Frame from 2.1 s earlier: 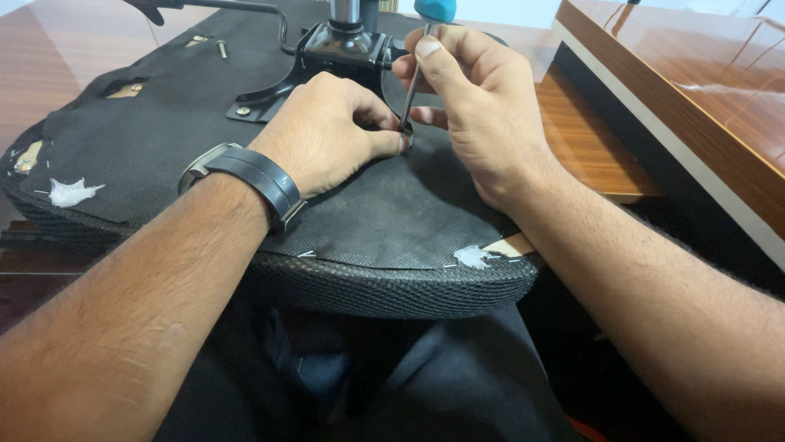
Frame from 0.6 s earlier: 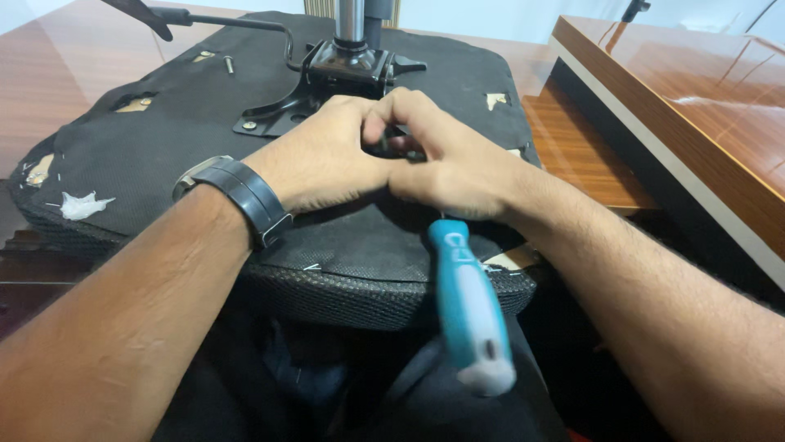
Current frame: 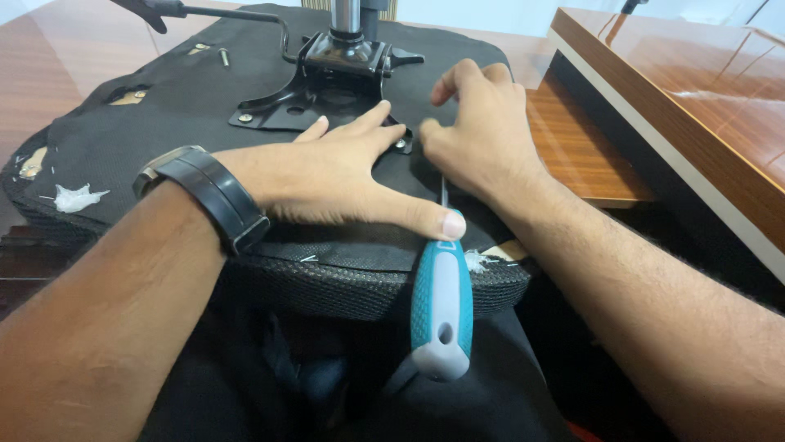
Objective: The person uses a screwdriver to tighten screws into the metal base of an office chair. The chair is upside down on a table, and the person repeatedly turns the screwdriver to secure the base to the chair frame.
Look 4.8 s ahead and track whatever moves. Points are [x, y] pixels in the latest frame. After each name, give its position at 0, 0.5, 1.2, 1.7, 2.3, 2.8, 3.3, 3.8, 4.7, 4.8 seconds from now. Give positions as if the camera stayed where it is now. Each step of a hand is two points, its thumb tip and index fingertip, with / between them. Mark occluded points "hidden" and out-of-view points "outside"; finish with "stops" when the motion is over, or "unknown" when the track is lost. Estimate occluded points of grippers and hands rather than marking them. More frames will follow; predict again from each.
teal and grey screwdriver: [444, 238] [441, 237] [476, 99] [432, 112] [458, 94] [481, 44] [457, 35] [467, 29] [444, 42] [433, 41]
left hand: [424, 227]/[382, 132] [426, 222]/[382, 144] [399, 152]/[398, 137] [390, 174]/[407, 132] [407, 151]/[397, 143] [392, 142]/[398, 133] [389, 144]/[393, 140] [385, 148]/[387, 149] [403, 148]/[399, 131] [401, 147]/[398, 141]
right hand: [435, 130]/[445, 97] [434, 172]/[443, 179] [477, 82]/[439, 71] [445, 109]/[434, 67] [442, 80]/[444, 54] [420, 87]/[419, 99] [416, 98]/[437, 79] [424, 91]/[422, 80] [401, 87]/[401, 76] [400, 88]/[411, 66]

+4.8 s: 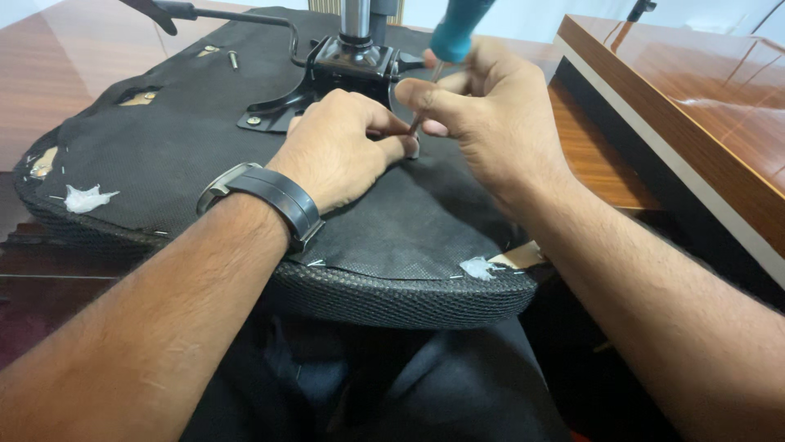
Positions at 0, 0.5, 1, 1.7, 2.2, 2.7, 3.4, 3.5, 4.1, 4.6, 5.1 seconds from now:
teal and grey screwdriver: [448, 48] [421, 47] [431, 39] [454, 43] [438, 42] [450, 40] [450, 37] [451, 37] [442, 30] [453, 42] [442, 32]
left hand: [412, 150]/[408, 144] [413, 153]/[403, 144] [418, 150]/[403, 142] [411, 154]/[402, 143] [417, 154]/[403, 138] [415, 153]/[397, 148] [412, 154]/[400, 147] [414, 155]/[398, 150] [417, 156]/[401, 141] [414, 157]/[391, 147] [413, 159]/[393, 157]
right hand: [413, 93]/[424, 71] [408, 90]/[406, 91] [418, 89]/[411, 84] [436, 85]/[426, 83] [419, 77]/[413, 79] [438, 75]/[428, 70] [423, 78]/[424, 72] [422, 84]/[423, 75] [429, 79]/[419, 67] [423, 77]/[415, 74] [426, 77]/[426, 73]

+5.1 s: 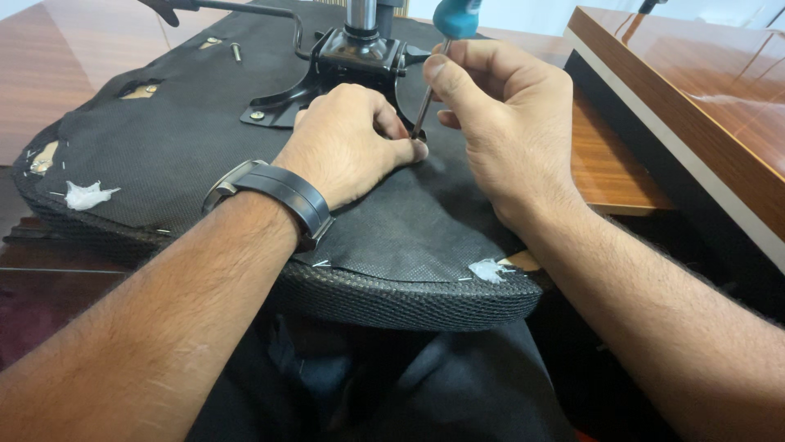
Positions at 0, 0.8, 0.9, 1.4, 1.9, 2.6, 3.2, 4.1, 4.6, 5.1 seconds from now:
teal and grey screwdriver: [454, 25] [461, 26] [470, 24] [464, 29] [481, 25] [456, 23] [465, 22] [458, 22] stops
left hand: [420, 155]/[399, 153] [423, 156]/[398, 152] [432, 149]/[408, 121] [426, 148]/[403, 144] [422, 150]/[416, 124] [427, 153]/[405, 131] [428, 157]/[403, 152] [425, 153]/[402, 152] [424, 149]/[410, 135] [434, 148]/[404, 140]
right hand: [436, 71]/[436, 67] [441, 62]/[445, 61] [447, 63]/[448, 60] [439, 62]/[431, 61] [461, 57]/[436, 53] [439, 74]/[431, 51] [437, 63]/[442, 51] [445, 59]/[436, 57] [449, 58]/[431, 53] [439, 60]/[429, 59]

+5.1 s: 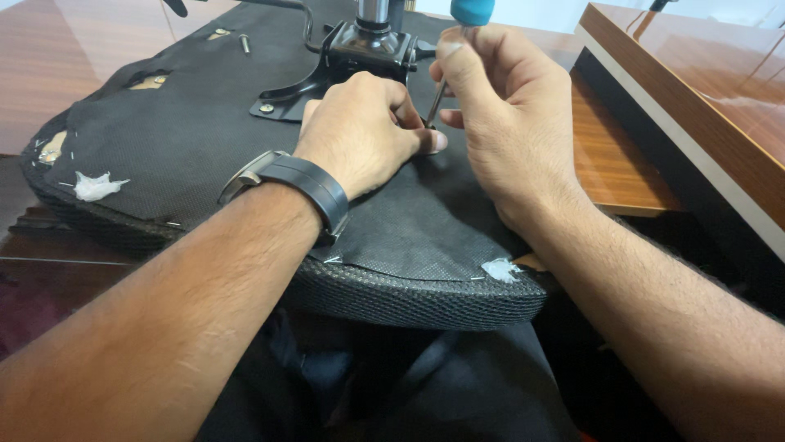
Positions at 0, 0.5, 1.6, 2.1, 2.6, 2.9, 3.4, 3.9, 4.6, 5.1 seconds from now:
left hand: [444, 144]/[413, 136] [437, 148]/[416, 130] [439, 143]/[410, 141] [433, 144]/[410, 143] [436, 142]/[413, 143] [441, 143]/[418, 124] [442, 148]/[417, 125] [435, 141]/[423, 125] [432, 143]/[419, 135] [439, 153]/[412, 153]
right hand: [452, 53]/[441, 52] [457, 50]/[447, 49] [460, 55]/[442, 42] [456, 52]/[449, 40] [468, 53]/[447, 45] [468, 55]/[445, 42] [461, 51]/[451, 49] [463, 44]/[448, 54] [469, 43]/[444, 43] [463, 55]/[472, 47]

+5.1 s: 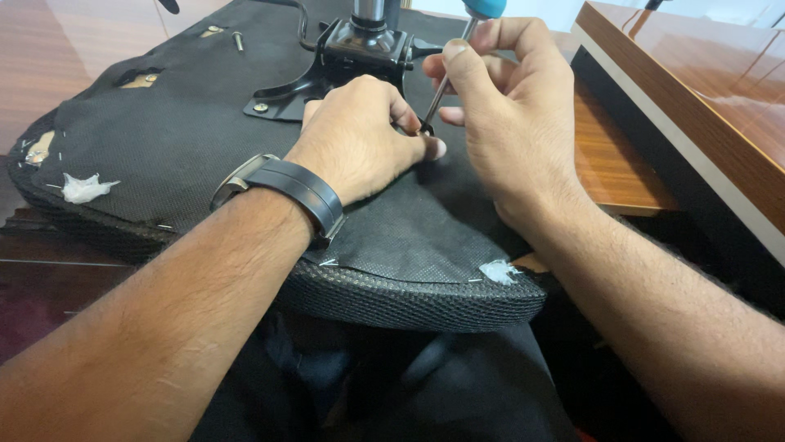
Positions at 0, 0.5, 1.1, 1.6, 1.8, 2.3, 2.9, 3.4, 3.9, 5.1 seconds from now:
teal and grey screwdriver: [481, 10] [479, 10] [496, 11] [498, 12] [500, 15] [507, 23] [496, 12] [485, 8] [497, 11] [455, 15]
left hand: [437, 152]/[410, 152] [438, 145]/[411, 132] [439, 143]/[414, 138] [434, 145]/[410, 140] [439, 145]/[412, 124] [437, 142]/[408, 139] [434, 146]/[411, 142] [441, 146]/[424, 123] [431, 145]/[417, 132] [434, 145]/[413, 133]
right hand: [461, 53]/[470, 45] [466, 53]/[457, 44] [457, 52]/[448, 42] [460, 52]/[450, 36] [460, 54]/[451, 39] [461, 52]/[444, 45] [464, 44]/[485, 42] [464, 52]/[462, 39] [464, 54]/[456, 39] [448, 52]/[450, 53]

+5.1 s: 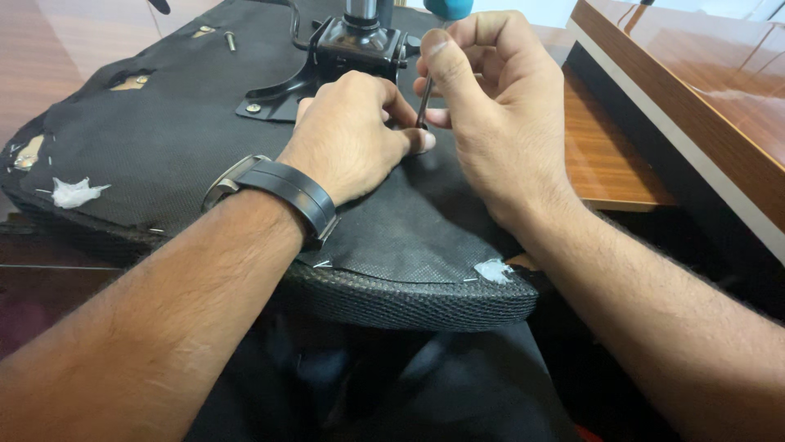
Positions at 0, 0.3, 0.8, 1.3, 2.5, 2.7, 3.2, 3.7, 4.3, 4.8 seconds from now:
teal and grey screwdriver: [446, 11] [494, 9] [494, 14] [512, 12] [456, 36] [434, 46] [445, 29] [453, 29] [460, 19] [451, 25]
left hand: [429, 143]/[408, 131] [437, 145]/[414, 121] [433, 142]/[406, 144] [423, 130]/[406, 114] [398, 101]/[393, 113] [420, 148]/[405, 126] [419, 135]/[410, 130] [424, 136]/[411, 134] [420, 141]/[413, 120] [417, 141]/[414, 119]
right hand: [440, 49]/[443, 50] [484, 40]/[461, 39] [468, 40]/[458, 42] [480, 32]/[472, 38] [436, 67]/[428, 81] [425, 75]/[424, 83] [427, 65]/[422, 76] [426, 71]/[426, 69] [448, 65]/[428, 63] [441, 69]/[436, 66]

